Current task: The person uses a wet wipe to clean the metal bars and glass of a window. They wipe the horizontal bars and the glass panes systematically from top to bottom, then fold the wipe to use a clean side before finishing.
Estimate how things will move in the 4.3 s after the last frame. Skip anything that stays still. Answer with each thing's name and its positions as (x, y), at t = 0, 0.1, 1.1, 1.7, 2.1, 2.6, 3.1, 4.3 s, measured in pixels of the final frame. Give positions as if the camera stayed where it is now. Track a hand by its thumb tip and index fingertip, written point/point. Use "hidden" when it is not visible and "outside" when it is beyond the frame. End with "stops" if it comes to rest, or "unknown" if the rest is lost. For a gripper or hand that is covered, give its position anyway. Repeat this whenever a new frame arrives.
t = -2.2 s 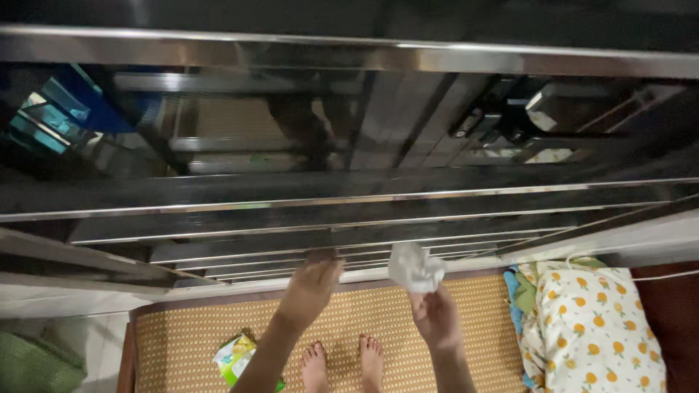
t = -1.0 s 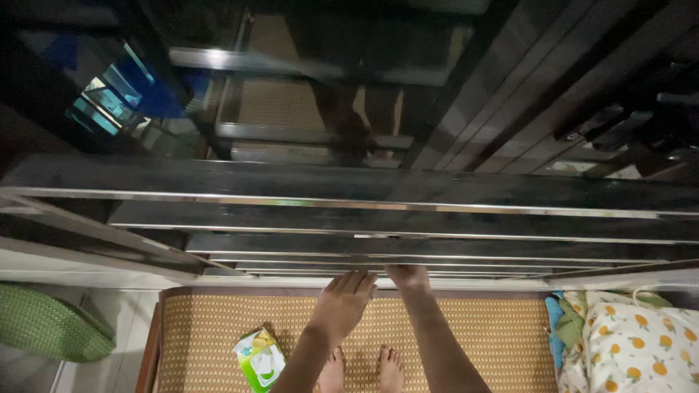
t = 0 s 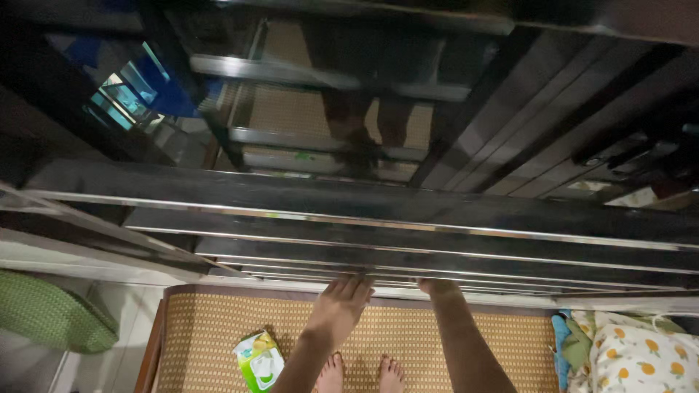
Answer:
white wet wipe: hidden hidden hidden hidden (408, 275) (382, 283) (425, 324) (405, 294)
left hand: (368, 295)/(368, 279) (368, 295)/(368, 279) (365, 298)/(365, 282) (365, 303)/(366, 285) (365, 297)/(367, 283) (367, 317)/(368, 304) (363, 299)/(361, 294) (360, 295)/(357, 288)
right hand: (431, 240)/(427, 237) (413, 258)/(415, 248) (444, 248)/(430, 241) (424, 251)/(412, 246) (440, 251)/(424, 245) (414, 279)/(401, 270) (425, 323)/(417, 311) (422, 284)/(424, 276)

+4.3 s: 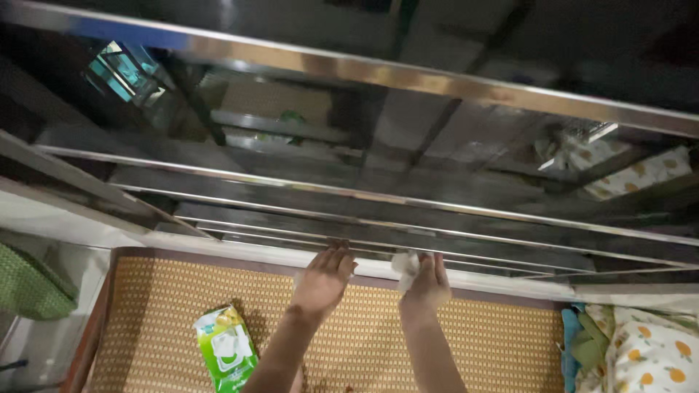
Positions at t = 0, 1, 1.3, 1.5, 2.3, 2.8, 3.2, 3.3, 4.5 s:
white wet wipe: (406, 269) (406, 289) (405, 307) (397, 270) (435, 267) hidden hidden hidden hidden
left hand: (351, 265)/(347, 256) (334, 265)/(333, 254) (333, 265)/(335, 256) (339, 263)/(338, 254) (351, 265)/(356, 249) (410, 266)/(416, 250) (412, 275)/(427, 255) (409, 274)/(424, 253) (380, 245)/(374, 245)
right hand: (428, 257)/(431, 248) (413, 291)/(397, 278) (417, 300)/(405, 293) (413, 260)/(404, 256) (461, 265)/(455, 261) (502, 241)/(505, 237) (443, 255)/(450, 245) (447, 258)/(447, 256) (415, 238)/(422, 227)

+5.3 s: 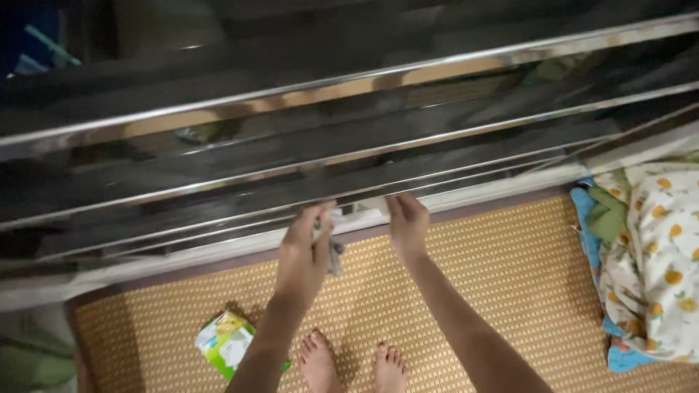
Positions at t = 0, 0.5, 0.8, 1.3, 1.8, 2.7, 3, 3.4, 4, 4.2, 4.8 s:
white wet wipe: (372, 205) (341, 231) (343, 247) (313, 188) (281, 201) (191, 210) (226, 217) (266, 226) (318, 238) (333, 241) (338, 282)
crumpled dirty gray wipe: (332, 242) (258, 275) (238, 273) (235, 266) (216, 271) hidden hidden hidden hidden hidden (232, 338)
left hand: (329, 223)/(330, 213) (258, 277)/(253, 240) (242, 273)/(232, 242) (237, 279)/(225, 240) (218, 270)/(206, 243) (203, 259)/(194, 239) (234, 254)/(228, 238) (259, 246)/(249, 226) (268, 252)/(260, 240) (266, 265)/(257, 239) (283, 296)/(280, 272)
right hand: (387, 202)/(385, 206) (361, 236)/(357, 224) (360, 251)/(359, 243) (311, 212)/(309, 204) (275, 228)/(274, 207) (226, 239)/(217, 216) (307, 207)/(296, 189) (366, 221)/(364, 216) (363, 203)/(359, 202) (357, 212)/(355, 218) (358, 271)/(347, 273)

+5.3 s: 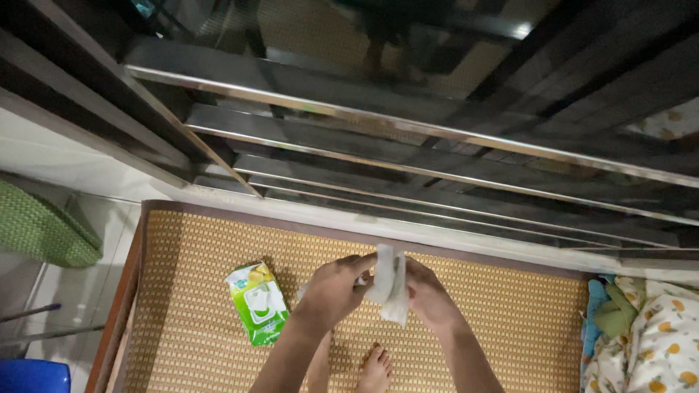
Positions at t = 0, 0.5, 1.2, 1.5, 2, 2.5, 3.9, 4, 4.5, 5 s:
white wet wipe: (389, 284) (391, 281) (400, 283) (425, 276) (413, 276) (410, 253) (390, 227) (382, 229) (367, 219) (368, 194)
crumpled dirty gray wipe: (303, 293) (353, 318) (342, 298) (360, 298) (381, 302) hidden (250, 239) (244, 231) (229, 214) (236, 214)
left hand: (370, 282)/(382, 258) (380, 276)/(378, 266) (370, 265)/(368, 251) (388, 269)/(373, 252) (414, 280)/(408, 272) (386, 243)/(378, 238) (291, 218)/(299, 185) (282, 217)/(295, 181) (274, 204)/(291, 172) (276, 205)/(286, 167)
right hand: (403, 273)/(388, 270) (400, 263)/(392, 251) (426, 271)/(420, 275) (449, 260)/(426, 259) (416, 283)/(418, 264) (425, 250)/(415, 238) (408, 226)/(401, 224) (399, 232)/(390, 227) (379, 221)/(380, 213) (375, 200)/(377, 190)

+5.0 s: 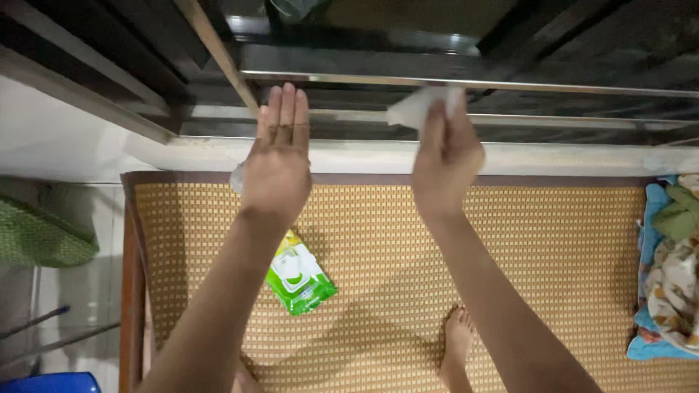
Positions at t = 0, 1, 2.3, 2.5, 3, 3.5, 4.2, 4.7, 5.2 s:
white wet wipe: (424, 107) hidden hidden hidden (386, 96) (425, 91) (477, 133) (535, 208) (554, 172)
crumpled dirty gray wipe: (239, 178) (251, 171) (229, 80) (242, 85) (310, 144) hidden hidden hidden hidden
left hand: (290, 155)/(294, 94) (296, 149)/(304, 97) (255, 67)/(224, 60) (257, 66)/(228, 55) (326, 122)/(295, 106) (399, 129)/(379, 82) (400, 137)/(376, 114) (426, 126)/(402, 124) (421, 132)/(399, 132)
right hand: (439, 112)/(435, 99) (265, 52)/(241, 25) (262, 58)/(287, 49) (276, 54)/(298, 46) (397, 76)/(406, 100) (439, 57)/(456, 56) (524, 136)/(522, 123) (578, 204)/(543, 185) (581, 165)/(567, 171)

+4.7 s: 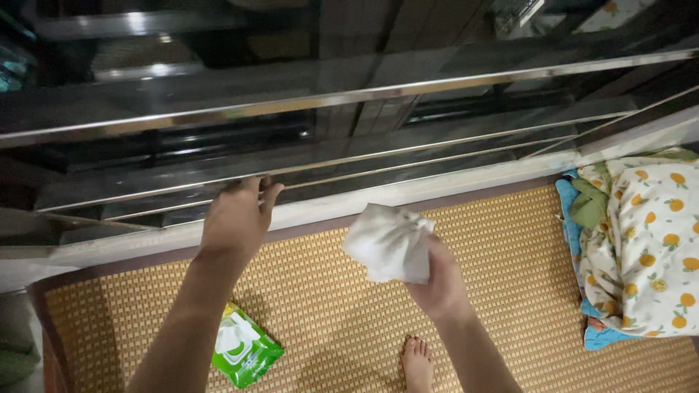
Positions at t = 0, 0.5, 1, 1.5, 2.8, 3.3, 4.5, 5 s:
white wet wipe: (389, 242) (432, 204) (430, 171) hidden hidden (561, 93) hidden (406, 154)
left hand: (278, 187)/(264, 187) (285, 191)/(272, 193) (290, 192)/(275, 189) (286, 194)/(271, 189) (276, 199)/(256, 194) (285, 166)/(264, 173) (306, 168)/(286, 170) (300, 221)/(290, 199)
right hand: (417, 234)/(396, 220) (448, 194)/(445, 200) (432, 161)/(433, 162) (415, 128)/(441, 117) (446, 109)/(464, 105) (498, 91)/(511, 94) (386, 130)/(397, 130) (421, 152)/(420, 139)

